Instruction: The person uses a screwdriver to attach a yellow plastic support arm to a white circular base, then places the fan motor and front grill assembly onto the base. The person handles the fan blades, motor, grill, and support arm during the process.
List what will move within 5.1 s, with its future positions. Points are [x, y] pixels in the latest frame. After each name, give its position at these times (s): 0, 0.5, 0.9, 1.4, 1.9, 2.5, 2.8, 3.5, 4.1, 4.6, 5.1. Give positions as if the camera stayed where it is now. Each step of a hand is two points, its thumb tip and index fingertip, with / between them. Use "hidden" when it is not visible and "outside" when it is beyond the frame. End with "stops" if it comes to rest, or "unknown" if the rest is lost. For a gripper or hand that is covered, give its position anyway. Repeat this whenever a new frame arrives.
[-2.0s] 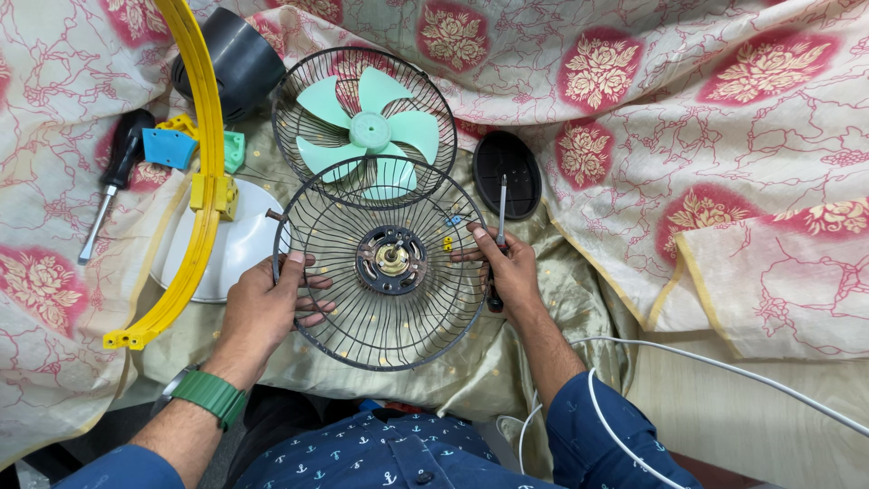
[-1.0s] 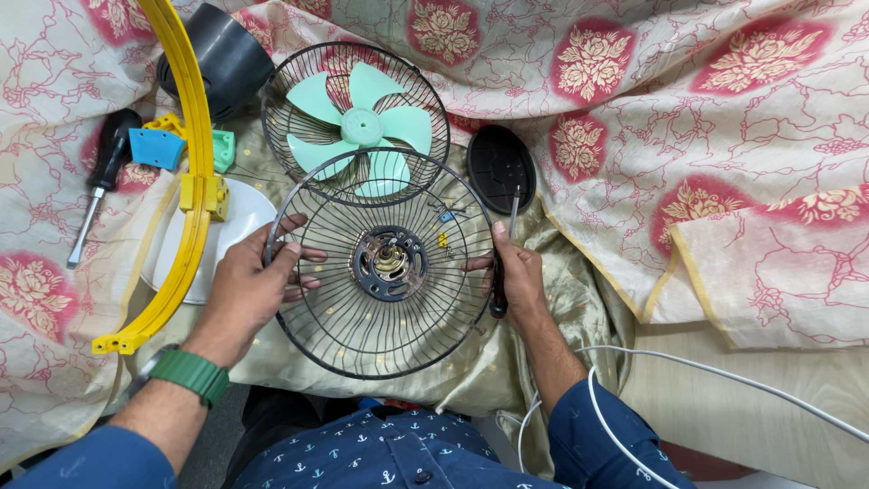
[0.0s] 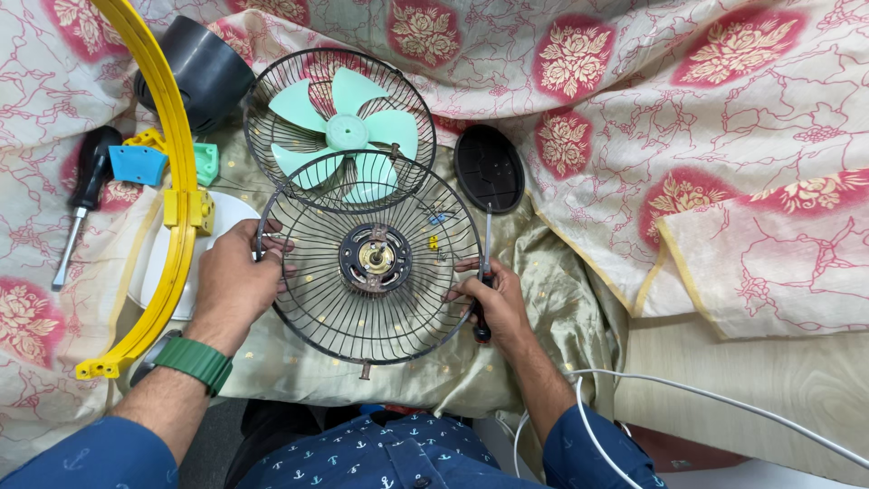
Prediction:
left hand: [276, 250]/[277, 233] [279, 254]/[286, 231] [281, 236]/[282, 215] [280, 235]/[280, 215] [310, 304]/[287, 280] [296, 275]/[300, 275] [290, 287]/[299, 282] [284, 290]/[292, 281] [282, 291]/[292, 282] [281, 292]/[290, 282] [282, 267]/[211, 240]
right hand: [466, 282]/[460, 267] [474, 267]/[465, 280] [469, 267]/[462, 286] [468, 267]/[461, 286] [485, 254]/[470, 255] [466, 268]/[466, 250] [465, 269]/[466, 249] [461, 266]/[462, 248] stops

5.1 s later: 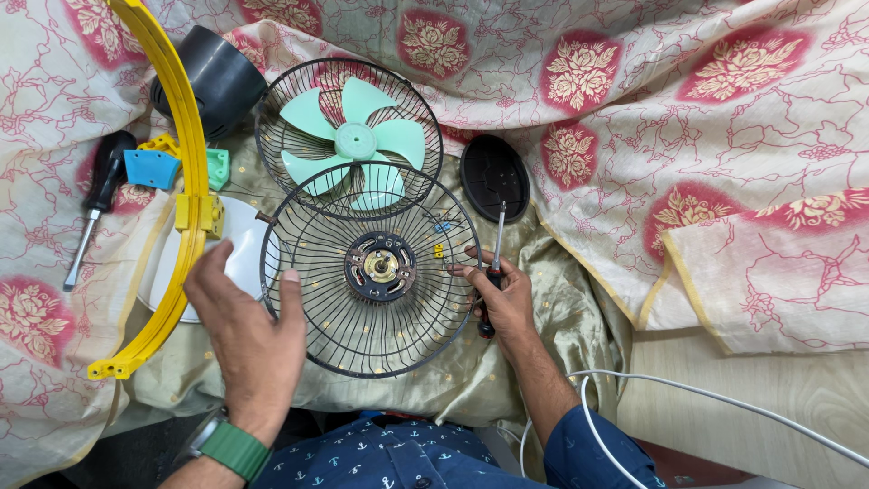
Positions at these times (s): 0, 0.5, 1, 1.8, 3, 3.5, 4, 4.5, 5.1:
thin screwdriver with black and red handle: [494, 269] [494, 269] [495, 269] [506, 269] [507, 268] [506, 269] [505, 269] [514, 271] [489, 254]
left hand: [293, 271]/[225, 243] [394, 290]/[368, 237] [393, 291]/[366, 242] [391, 293]/[370, 241] [291, 272]/[241, 224] [269, 277]/[254, 238] [267, 276]/[253, 238] [271, 266]/[241, 234] [260, 253]/[230, 218]
right hand: [467, 271]/[469, 255] [467, 271]/[468, 253] [467, 271]/[469, 253] [492, 251]/[477, 255] [488, 253]/[478, 252] [480, 260]/[478, 254] [480, 261]/[477, 254] [504, 250]/[488, 257] [463, 264]/[462, 253]

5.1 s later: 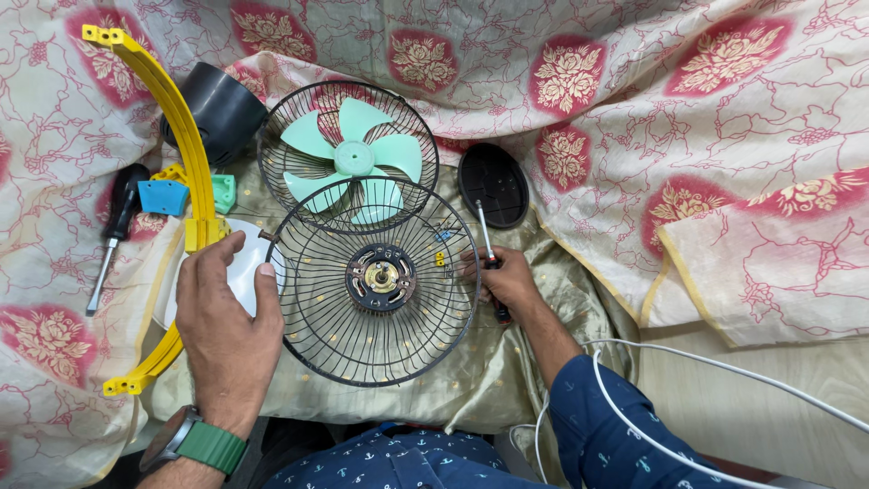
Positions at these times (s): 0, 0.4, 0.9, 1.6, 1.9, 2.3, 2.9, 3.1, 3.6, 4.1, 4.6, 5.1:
thin screwdriver with black and red handle: [492, 261] [478, 269] [476, 267] [505, 263] [506, 263] [529, 246] [448, 258] [447, 261] [437, 263] stops
left hand: [266, 272]/[236, 240] [265, 273]/[238, 236] [266, 273]/[238, 238] [267, 272]/[238, 236] [270, 273]/[242, 235] [289, 267]/[268, 234] [388, 303]/[376, 250] stops
right hand: [466, 272]/[466, 261] [447, 288]/[451, 269] [446, 280]/[450, 267] [479, 259]/[478, 255] [480, 264]/[479, 256] [498, 236]/[498, 228] [415, 272]/[415, 263] [417, 275]/[419, 268] [413, 287]/[417, 275] [418, 279]/[415, 267] stops

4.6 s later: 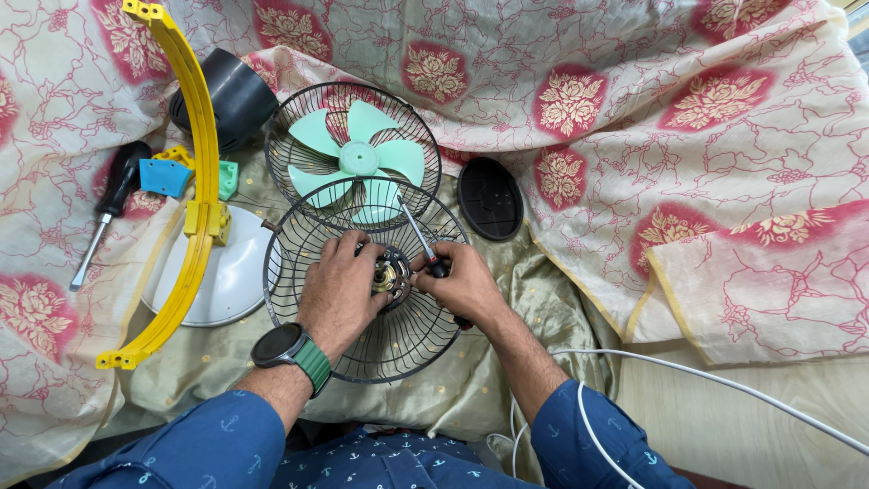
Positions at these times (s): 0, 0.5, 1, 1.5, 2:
right hand: [418, 280]/[420, 269] [415, 279]/[418, 270] [425, 263]/[427, 258] stops

